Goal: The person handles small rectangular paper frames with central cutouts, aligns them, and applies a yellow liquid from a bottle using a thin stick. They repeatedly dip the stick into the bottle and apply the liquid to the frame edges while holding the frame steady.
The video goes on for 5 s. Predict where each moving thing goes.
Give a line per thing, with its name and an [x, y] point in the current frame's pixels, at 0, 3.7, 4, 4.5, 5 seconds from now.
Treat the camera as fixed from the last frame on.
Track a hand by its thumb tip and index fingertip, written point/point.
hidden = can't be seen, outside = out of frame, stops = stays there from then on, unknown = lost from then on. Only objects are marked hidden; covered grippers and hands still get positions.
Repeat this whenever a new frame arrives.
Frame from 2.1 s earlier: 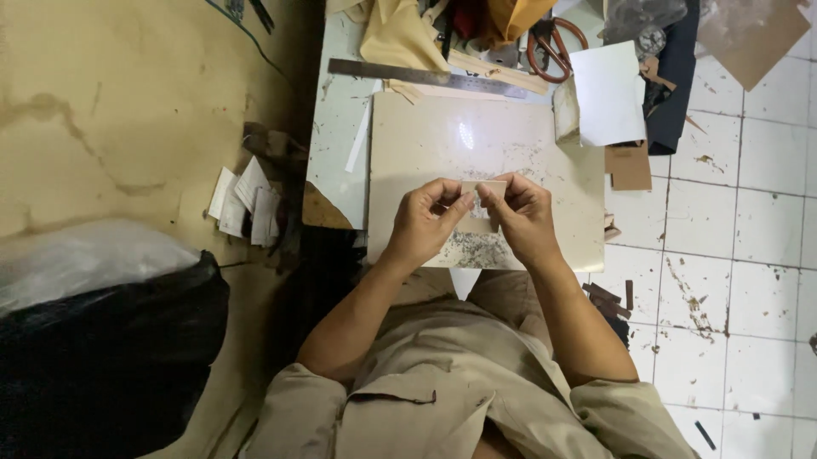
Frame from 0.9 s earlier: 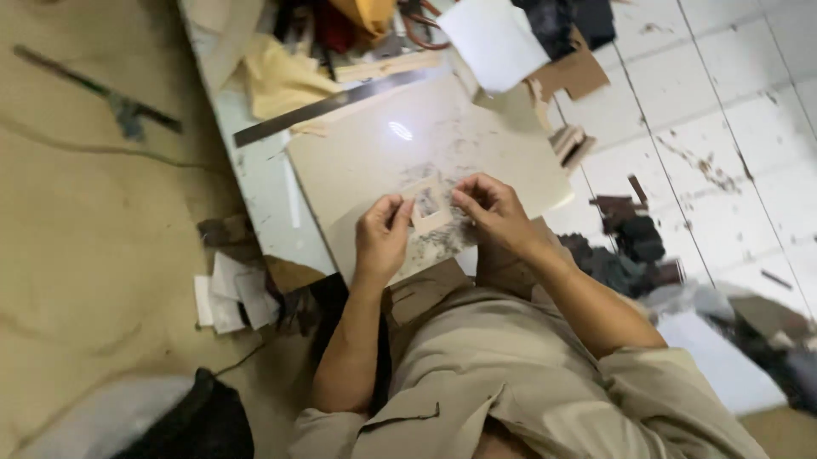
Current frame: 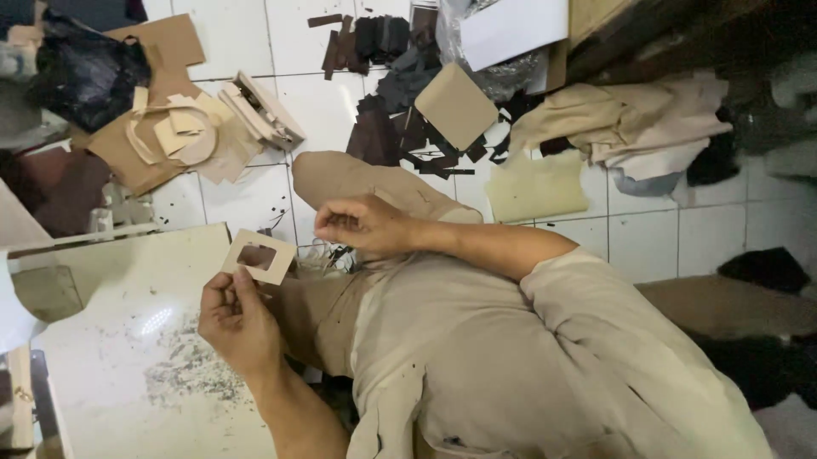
small beige paper frame with cutout: [259, 256] [171, 401] [171, 403] stops
plastic bottle of yellow glue: hidden hidden outside outside [27, 442]
right hand: [317, 235]/[315, 232] [129, 413]/[127, 411] outside outside [37, 458]/outside

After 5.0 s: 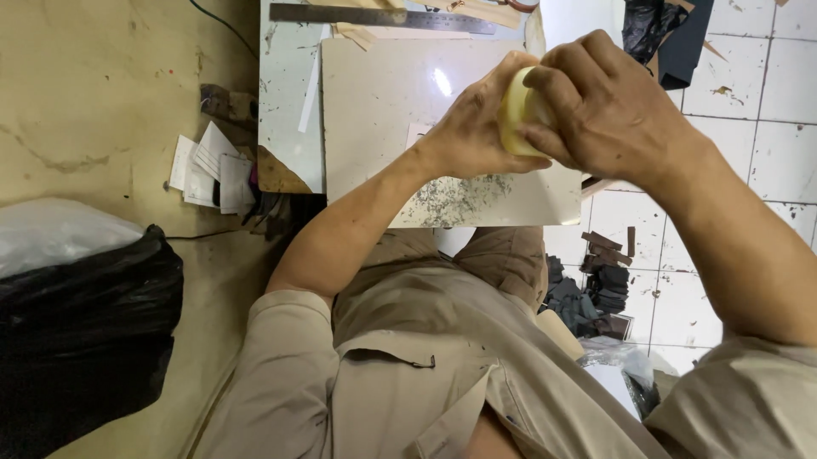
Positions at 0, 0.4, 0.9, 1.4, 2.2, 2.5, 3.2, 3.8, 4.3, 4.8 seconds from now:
plastic bottle of yellow glue: [523, 115] [530, 111] [528, 119] [540, 129] [536, 124] [540, 124] [537, 115] [539, 110] [532, 105] [528, 95]
white screw cap: [534, 97] [556, 100] [554, 105] [569, 116] [562, 116] [569, 107] [569, 98] [561, 95] [553, 90] [548, 82]
left hand: [552, 163]/[542, 73] [550, 159]/[532, 69] [547, 158]/[534, 73] [541, 165]/[533, 79] [544, 162]/[532, 92] [547, 169]/[543, 87] [546, 166]/[548, 70] [535, 165]/[552, 71] [529, 156]/[545, 58] [528, 146]/[537, 46]
right hand: [517, 130]/[542, 75] [534, 141]/[562, 77] [537, 141]/[559, 83] [554, 161]/[576, 89] [558, 171]/[552, 93] [582, 165]/[544, 113] [543, 147]/[563, 94] [565, 143]/[538, 84] [563, 138]/[523, 90] [532, 149]/[518, 43]

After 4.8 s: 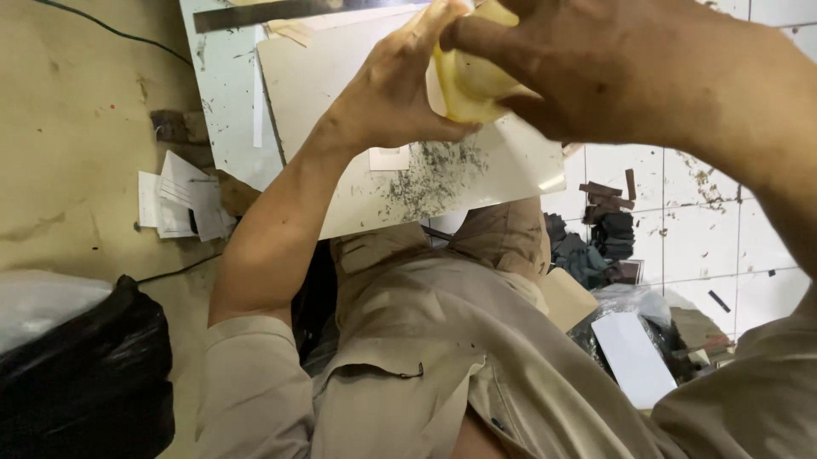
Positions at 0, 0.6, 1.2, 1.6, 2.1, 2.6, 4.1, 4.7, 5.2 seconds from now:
plastic bottle of yellow glue: [475, 70] [484, 69] [492, 65] [481, 66] stops
white screw cap: [492, 54] [649, 45] [497, 146] stops
left hand: [487, 126]/[473, 14] [492, 134]/[479, 1] [528, 111]/outside [526, 106]/[495, 5] [525, 107]/[495, 9] [528, 110]/[499, 10] [526, 112]/[499, 10] [529, 111]/[500, 6] [527, 114]/[501, 13]
right hand: [489, 130]/[453, 13] [606, 100]/outside [567, 93]/[558, 65] [496, 64]/[511, 61] [496, 71]/[540, 52] [492, 82]/[533, 60] [497, 71]/[530, 38] [494, 73]/[530, 39] [499, 76]/[529, 51]

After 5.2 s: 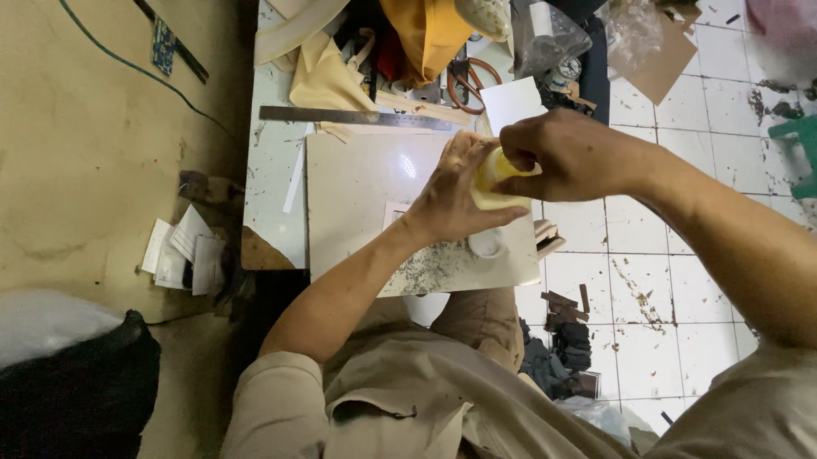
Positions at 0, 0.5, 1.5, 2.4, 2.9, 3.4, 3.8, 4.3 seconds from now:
plastic bottle of yellow glue: [497, 181] [497, 181] [497, 169] [450, 140] [435, 177] stops
small white inner bottle plug: [508, 163] [510, 163] [508, 208] [494, 205] stops
left hand: [521, 215]/[508, 148] [525, 215]/[509, 146] [507, 205]/[479, 134] [466, 180]/[428, 99] [370, 200]/[357, 172] [142, 362]/[169, 349] outside outside
right hand: [506, 186]/[528, 174] [507, 185]/[532, 174] [525, 201]/[511, 204] [512, 207]/[515, 225] [401, 274]/[398, 275] outside outside outside

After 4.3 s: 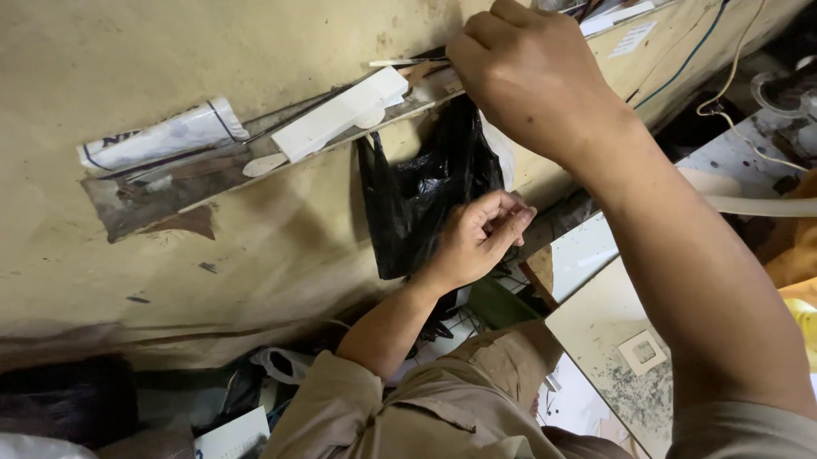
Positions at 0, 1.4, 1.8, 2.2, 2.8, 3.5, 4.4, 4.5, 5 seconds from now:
thin applicator stick: [411, 61] [657, 390] [655, 391] [660, 397] [666, 430] [637, 427] [639, 375] [635, 374] [653, 369]
long cream strip: hidden hidden hidden hidden hidden [607, 371] [641, 343] [644, 342] [630, 341]
left hand: [529, 218]/[526, 223] [621, 371]/[609, 372] [621, 371]/[613, 373] [576, 404]/[572, 406] [598, 388]/[583, 385] [615, 356]/[630, 367] [618, 299]/[667, 324] [613, 294]/[670, 321] [600, 298]/[645, 327]
right hand: [492, 54]/[494, 78] [649, 406]/[649, 410] [647, 404]/[648, 408] [652, 410]/[652, 414] [653, 443]/[656, 441] [619, 442]/[624, 438] [640, 391]/[647, 387] [639, 392]/[637, 392] [654, 387]/[656, 380]

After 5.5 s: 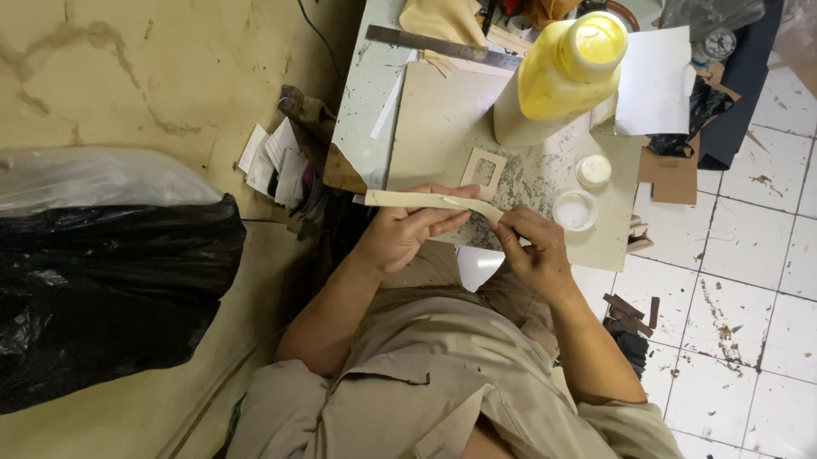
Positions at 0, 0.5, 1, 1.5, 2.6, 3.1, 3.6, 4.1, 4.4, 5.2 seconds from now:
thin applicator stick: [470, 209] [464, 209] [458, 209] [447, 200] [448, 200] [435, 182] [430, 164] [428, 174] [423, 169] [440, 162]
long cream strip: [431, 200] [428, 211] [415, 164] [422, 137] [418, 153] [366, 109] [403, 135] [402, 133] [395, 130] [357, 10]
left hand: [448, 214]/[466, 195] [444, 214]/[453, 201] [441, 189]/[445, 188] [428, 171]/[432, 172] [427, 174]/[426, 174] [378, 132]/[378, 134] [408, 154]/[412, 151] [415, 153]/[417, 152] [408, 143]/[411, 146] [329, 46]/[342, 51]
right hand: [492, 222]/[487, 220] [485, 223]/[479, 231] [470, 227]/[465, 237] [458, 222]/[452, 234] [468, 219]/[463, 231] [458, 206]/[452, 216] [439, 182]/[437, 175] [436, 188]/[432, 186] [433, 187]/[427, 186] [449, 185]/[446, 189]

